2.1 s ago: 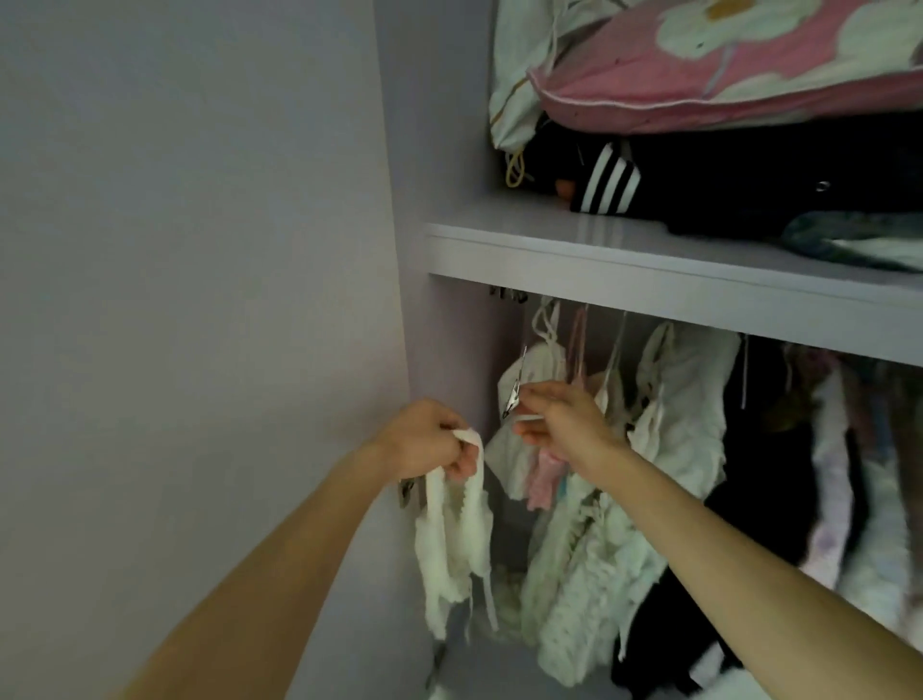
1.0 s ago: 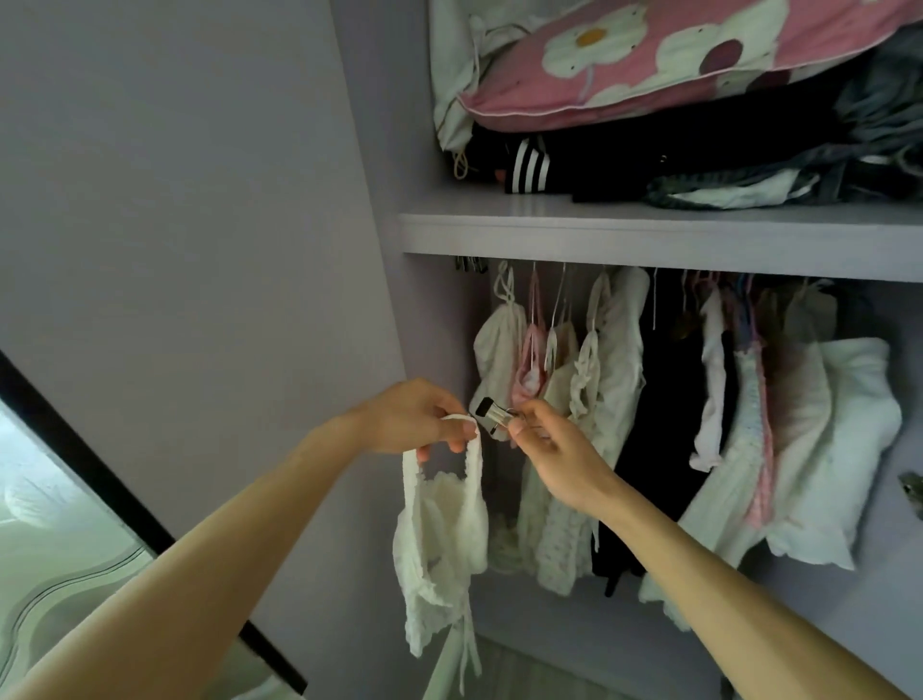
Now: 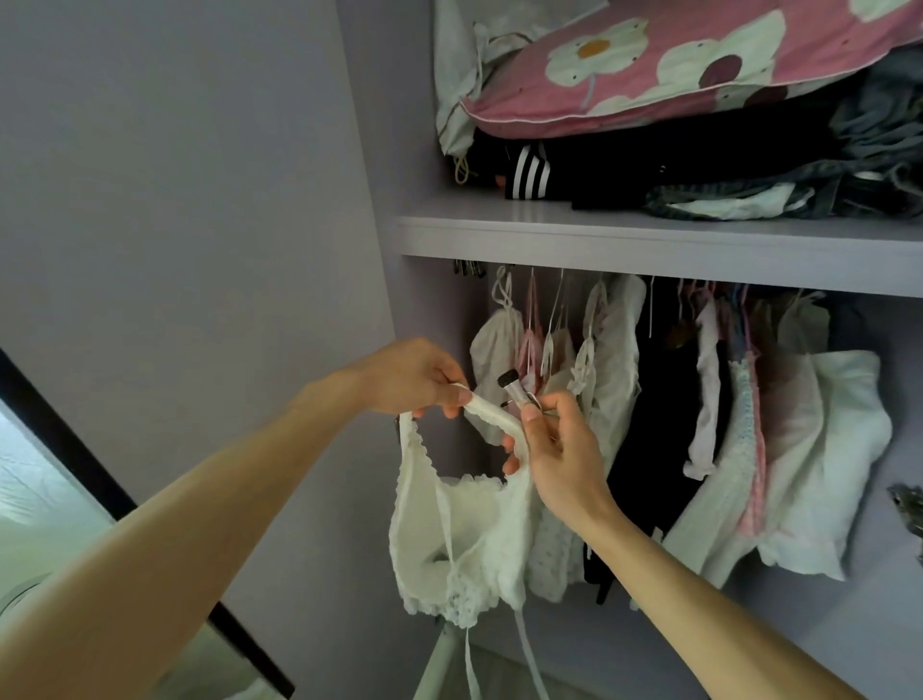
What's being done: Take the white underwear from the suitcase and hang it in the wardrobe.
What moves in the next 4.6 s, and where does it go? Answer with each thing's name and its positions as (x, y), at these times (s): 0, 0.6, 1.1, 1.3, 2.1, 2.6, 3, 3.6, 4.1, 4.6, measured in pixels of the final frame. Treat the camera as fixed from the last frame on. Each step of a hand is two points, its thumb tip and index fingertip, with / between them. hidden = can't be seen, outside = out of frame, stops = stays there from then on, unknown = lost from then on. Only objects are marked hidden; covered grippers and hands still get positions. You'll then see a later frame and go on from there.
white lace underwear top: (459, 537) (465, 563) (470, 567) (440, 549) (514, 549) (424, 530) (454, 424) (475, 406) (500, 371) (492, 382)
metal clip hook: (519, 391) (478, 425) (496, 434) (503, 431) (495, 384) (445, 364) (452, 294) (471, 275) (492, 261) hidden
left hand: (470, 393)/(466, 403) (466, 402)/(464, 409) (483, 432)/(481, 432) (495, 446)/(493, 428) (501, 396)/(500, 389) (452, 366)/(456, 349) (456, 302)/(456, 296) (480, 278)/(476, 269) (494, 263)/(494, 260) (497, 302)/(487, 284)
right hand: (526, 408)/(524, 418) (494, 428)/(501, 434) (496, 392)/(506, 412) (503, 378)/(503, 391) (520, 342)/(507, 342) (507, 313)/(507, 281) (512, 228)/(520, 204) (511, 234)/(525, 205) (512, 230)/(531, 213) (515, 236)/(531, 217)

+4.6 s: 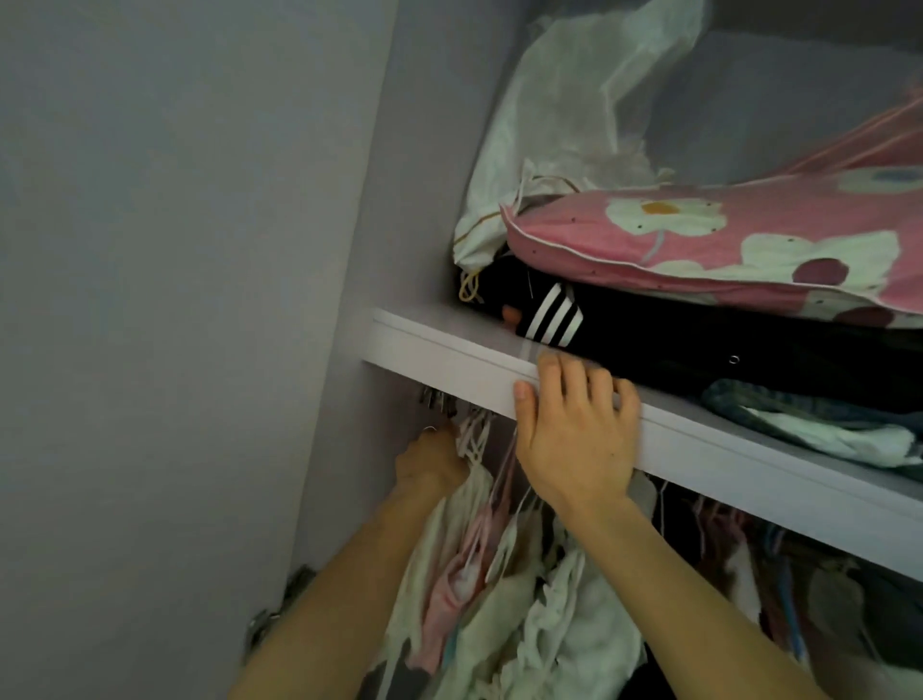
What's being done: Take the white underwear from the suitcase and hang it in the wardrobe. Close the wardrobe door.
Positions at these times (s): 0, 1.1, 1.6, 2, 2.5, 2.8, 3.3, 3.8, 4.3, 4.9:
white lace underwear top: (425, 577) (414, 601) (414, 601) (414, 601) (414, 601) hidden hidden hidden hidden hidden
wardrobe door with long black handle: (166, 318) (166, 318) outside outside hidden hidden (599, 293) (556, 321) (513, 324) (517, 541)
right hand: (531, 383)/(556, 365) outside/(124, 531) unknown

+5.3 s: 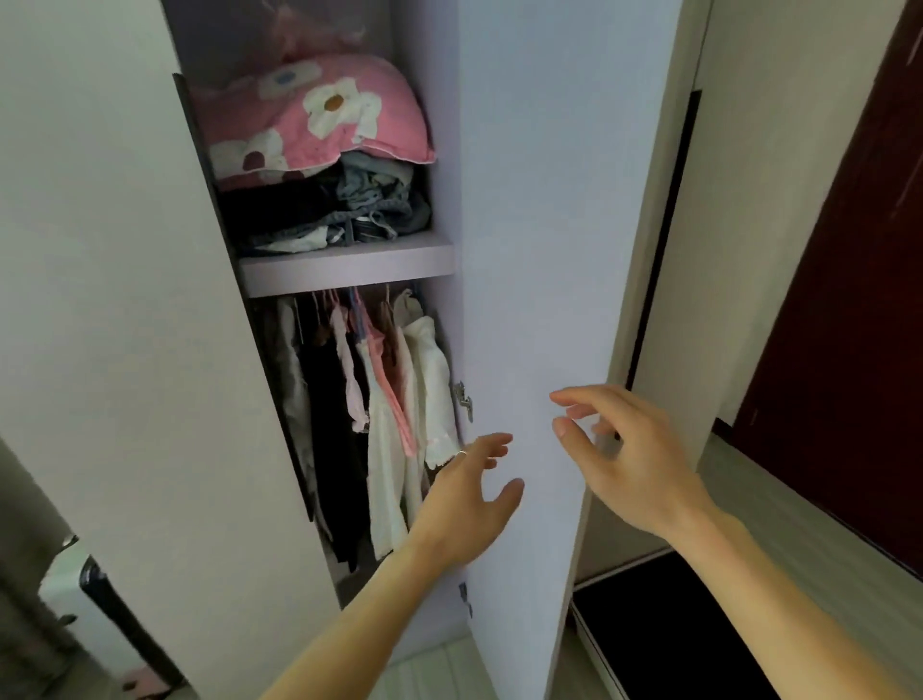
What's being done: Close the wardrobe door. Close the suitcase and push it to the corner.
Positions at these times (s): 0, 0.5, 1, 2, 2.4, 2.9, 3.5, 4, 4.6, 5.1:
plain wardrobe door without handle: (548, 303) (555, 285) (457, 273) (362, 239) (366, 239) (357, 283) (357, 283) (357, 283) hidden hidden
white ribbed suitcase: (671, 642) (671, 642) (671, 642) (671, 642) (671, 642) (671, 642) (671, 642) (671, 642) (739, 677) (735, 684)
left hand: (521, 476)/(510, 433) (612, 453)/(574, 407) (470, 460)/(466, 434) (277, 367)/(255, 355) (271, 354)/(257, 362) (311, 420)/(306, 427) (622, 532)/(616, 537) (687, 555)/(682, 556) (614, 625)/(592, 601) (595, 614)/(579, 585)
right hand: (559, 422)/(552, 398) (618, 321)/(610, 289) (447, 350)/(460, 297) (243, 298)/(246, 246) (249, 292)/(253, 250) (372, 357)/(364, 329) (724, 582)/(729, 566) (800, 632)/(813, 634) (701, 689)/outside outside/(732, 697)

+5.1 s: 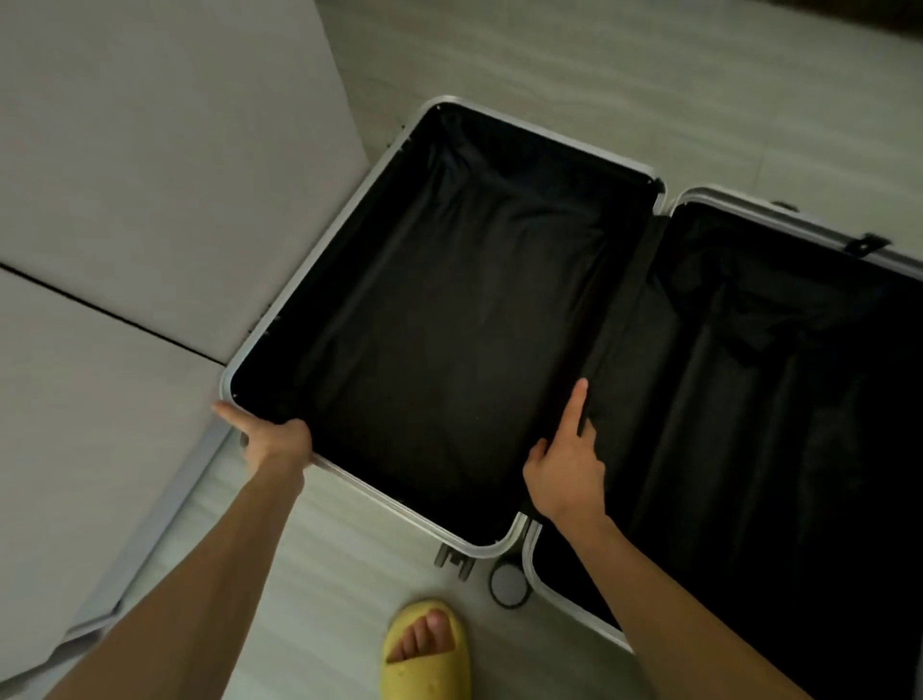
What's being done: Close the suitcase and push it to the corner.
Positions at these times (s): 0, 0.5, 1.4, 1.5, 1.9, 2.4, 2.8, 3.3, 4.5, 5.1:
white ribbed suitcase: (598, 368) (614, 356) (913, 317) outside (917, 381) (778, 352) (755, 358) (761, 359) (688, 365) (647, 340)
left hand: (285, 434)/(211, 407) (268, 352)/(226, 335) (668, 320)/(506, 220) outside/(638, 360) outside (772, 572)/(836, 414) (745, 574)/(811, 466) (757, 567)/(814, 469) (785, 507)/(854, 415) (811, 458)/(883, 404)
right hand: (543, 439)/(591, 381) (542, 408)/(602, 353) outside outside outside (898, 505)/(827, 493) (767, 538)/(744, 542) (775, 557)/(737, 546) outside/(860, 528) outside/(849, 478)

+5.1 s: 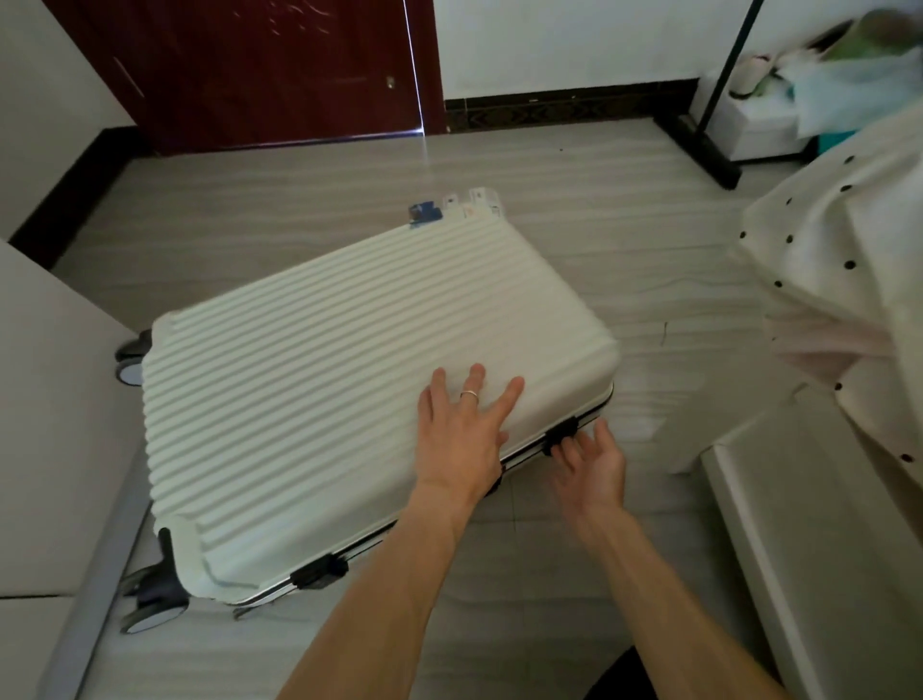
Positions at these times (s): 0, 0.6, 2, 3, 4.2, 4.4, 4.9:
white ribbed suitcase: (378, 397) (338, 308) (369, 222) (214, 44) outside hidden hidden
left hand: (504, 425)/(517, 370) (348, 368)/(364, 322) (420, 124)/(383, 126) outside unknown
right hand: (592, 416)/(569, 423) (601, 268)/(587, 296) (525, 159)/(541, 161) outside unknown

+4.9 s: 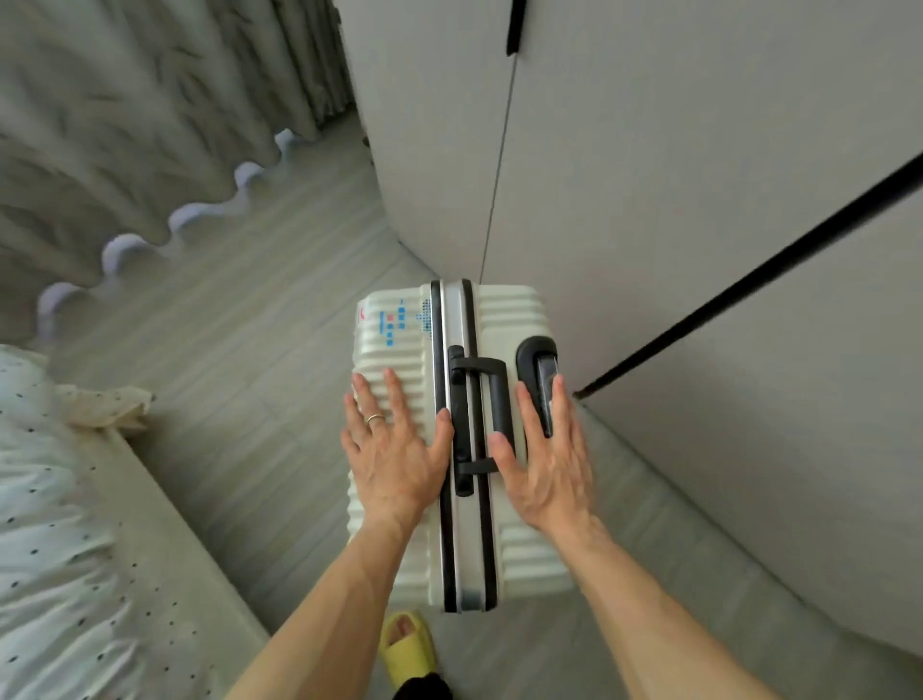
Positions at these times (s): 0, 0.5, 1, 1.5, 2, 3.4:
white ribbed suitcase: (461, 440) (304, 255) (197, 103) (186, 3) outside outside
left hand: (442, 413)/(383, 369) (284, 234)/(229, 209) (180, 103)/(147, 84) (179, 35)/outside outside outside
right hand: (499, 432)/(524, 386) (328, 234)/(352, 198) (216, 81)/(242, 60) outside outside outside

